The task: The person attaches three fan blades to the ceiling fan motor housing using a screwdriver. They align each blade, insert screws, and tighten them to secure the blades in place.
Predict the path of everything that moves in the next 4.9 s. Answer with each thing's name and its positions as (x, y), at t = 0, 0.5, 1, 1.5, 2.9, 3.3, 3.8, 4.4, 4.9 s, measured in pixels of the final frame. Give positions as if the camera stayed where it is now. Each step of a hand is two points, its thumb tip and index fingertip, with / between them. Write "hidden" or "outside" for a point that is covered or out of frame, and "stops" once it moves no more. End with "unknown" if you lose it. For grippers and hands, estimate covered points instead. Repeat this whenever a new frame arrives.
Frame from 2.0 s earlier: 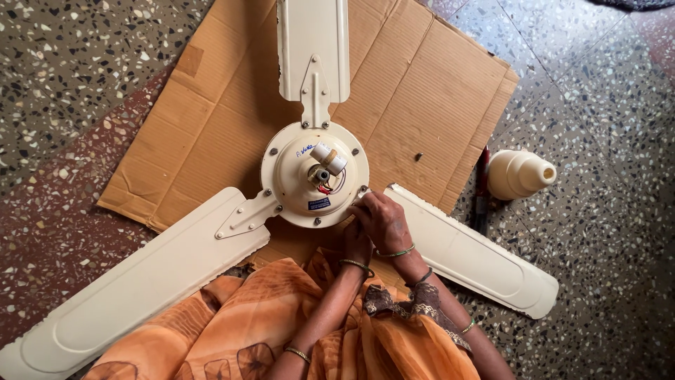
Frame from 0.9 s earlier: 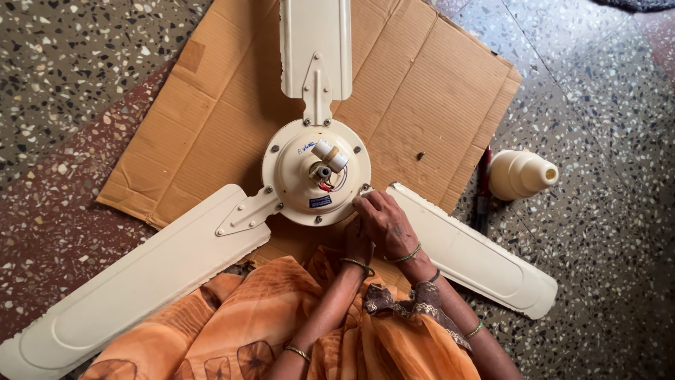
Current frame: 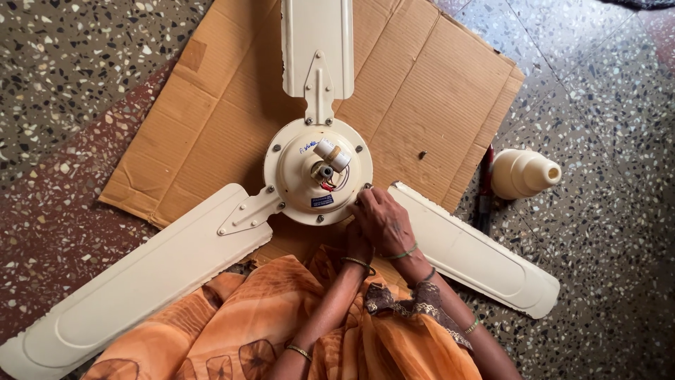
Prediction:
small dark screw: (422, 155) (422, 155) (425, 155) (396, 180) (369, 184) stops
left hand: (369, 217)/(373, 212) (370, 216)/(376, 215) (369, 209)/(374, 226) (369, 209)/(374, 223) (372, 202)/(380, 213) (373, 201)/(375, 195) (372, 206)/(378, 206) (373, 205)/(378, 208) (372, 201)/(370, 224)
right hand: (354, 210)/(361, 202) (354, 208)/(367, 206) (423, 158)/(428, 147) (399, 177)/(400, 172) (379, 189)/(379, 181) (374, 192)/(372, 182) (370, 190)/(367, 185) (372, 195)/(379, 175) (425, 277)/(436, 208)

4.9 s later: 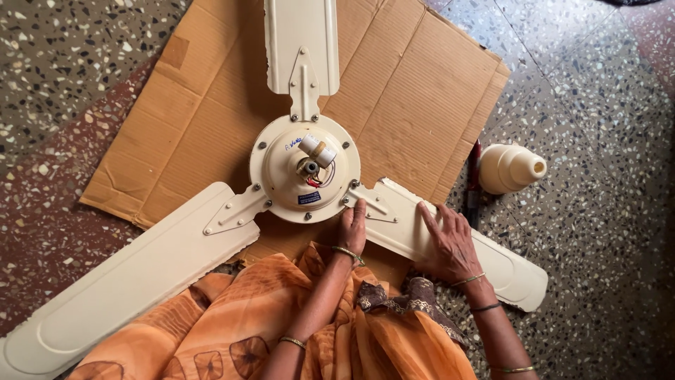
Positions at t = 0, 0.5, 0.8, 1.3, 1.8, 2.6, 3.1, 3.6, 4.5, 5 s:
cream fan blade: (454, 246) (465, 239) (470, 247) (464, 255) (482, 256) (478, 254) (482, 258) (460, 258) (443, 249) (443, 247)
small dark screw: (354, 184) (354, 184) (354, 184) (354, 184) (354, 184) (344, 168) (362, 175) (382, 183) (385, 181) (388, 180)
left hand: (359, 197)/(359, 221) (360, 196)/(362, 221) (361, 196)/(361, 220) (370, 195)/(359, 222) (370, 197)/(359, 224) (371, 197)/(366, 224) (372, 198)/(362, 226) (370, 200)/(365, 224) (366, 200)/(355, 229) (377, 217)/(361, 233)
right hand: (414, 271)/(423, 202) (428, 268)/(423, 196) (428, 274)/(423, 202) (419, 279)/(416, 211) (425, 287)/(422, 206) (346, 164)/(351, 160) (350, 162)/(356, 160) (390, 179)/(395, 173) stops

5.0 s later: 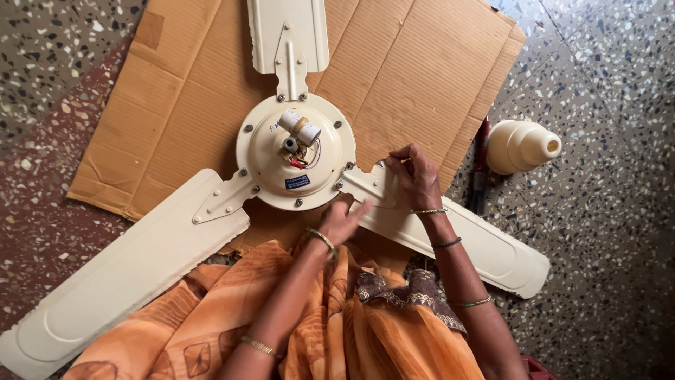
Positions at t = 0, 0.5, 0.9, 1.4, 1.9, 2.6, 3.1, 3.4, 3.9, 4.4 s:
small dark screw: (385, 161) (382, 161) (384, 159) (383, 160) (382, 161) (372, 167) (365, 171) (360, 173) (348, 167) (344, 167)
left hand: (375, 200)/(360, 217) (250, 112)/(239, 128) (278, 103)/(259, 114) (290, 122)/(254, 106) (293, 133)/(253, 103) (293, 136)/(254, 103) (298, 138)/(255, 104) stops
right hand: (390, 159)/(396, 158) (390, 159)/(395, 158) (389, 157)/(396, 156) (389, 155)/(395, 154) (388, 156)/(395, 155) (395, 155)/(398, 150) (372, 170)/(371, 160) (363, 170)/(366, 165) (351, 172)/(353, 164) (347, 171)/(348, 161)

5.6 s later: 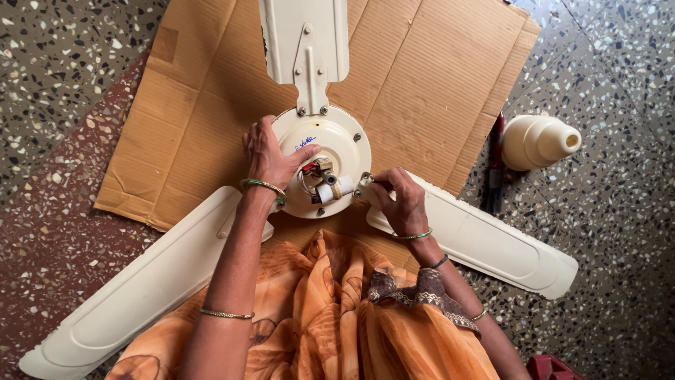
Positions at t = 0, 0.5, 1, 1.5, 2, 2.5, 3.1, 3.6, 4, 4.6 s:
right hand: (373, 184)/(378, 180) (369, 185)/(371, 176) (369, 184)/(371, 175) (371, 182)/(370, 174) (370, 184)/(371, 175) (366, 182)/(371, 176) (369, 182)/(371, 172) (378, 180)/(381, 174) (394, 182)/(396, 178) (376, 183)/(378, 174)

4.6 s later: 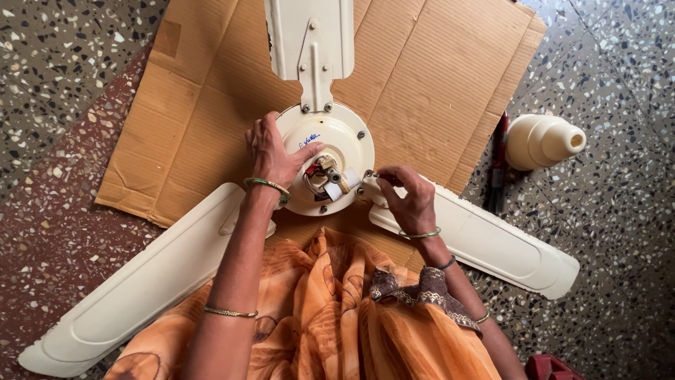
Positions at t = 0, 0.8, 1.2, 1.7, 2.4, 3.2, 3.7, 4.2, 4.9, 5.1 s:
right hand: (378, 180)/(381, 171) (372, 178)/(371, 172) (368, 178)/(371, 173) (370, 179)/(370, 174) (363, 183)/(375, 174) (378, 180)/(384, 176) (373, 182)/(375, 173) stops

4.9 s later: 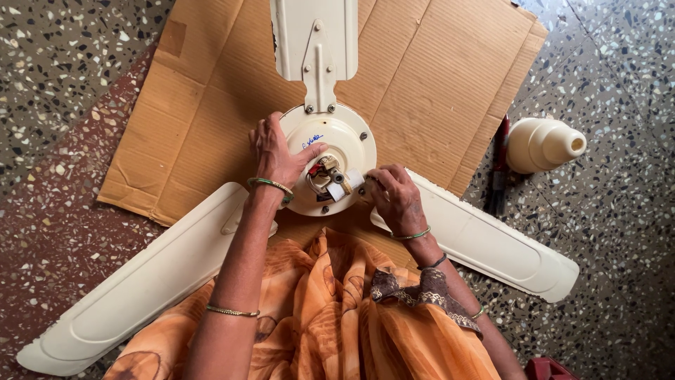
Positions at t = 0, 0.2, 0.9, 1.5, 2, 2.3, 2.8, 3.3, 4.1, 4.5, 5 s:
right hand: (370, 184)/(371, 174) (371, 184)/(371, 174) (372, 181)/(375, 173) (390, 187)/(390, 176) (374, 187)/(378, 180) (370, 183)/(373, 178) (366, 186)/(368, 180) (367, 183)/(370, 179) (368, 187)/(370, 181) stops

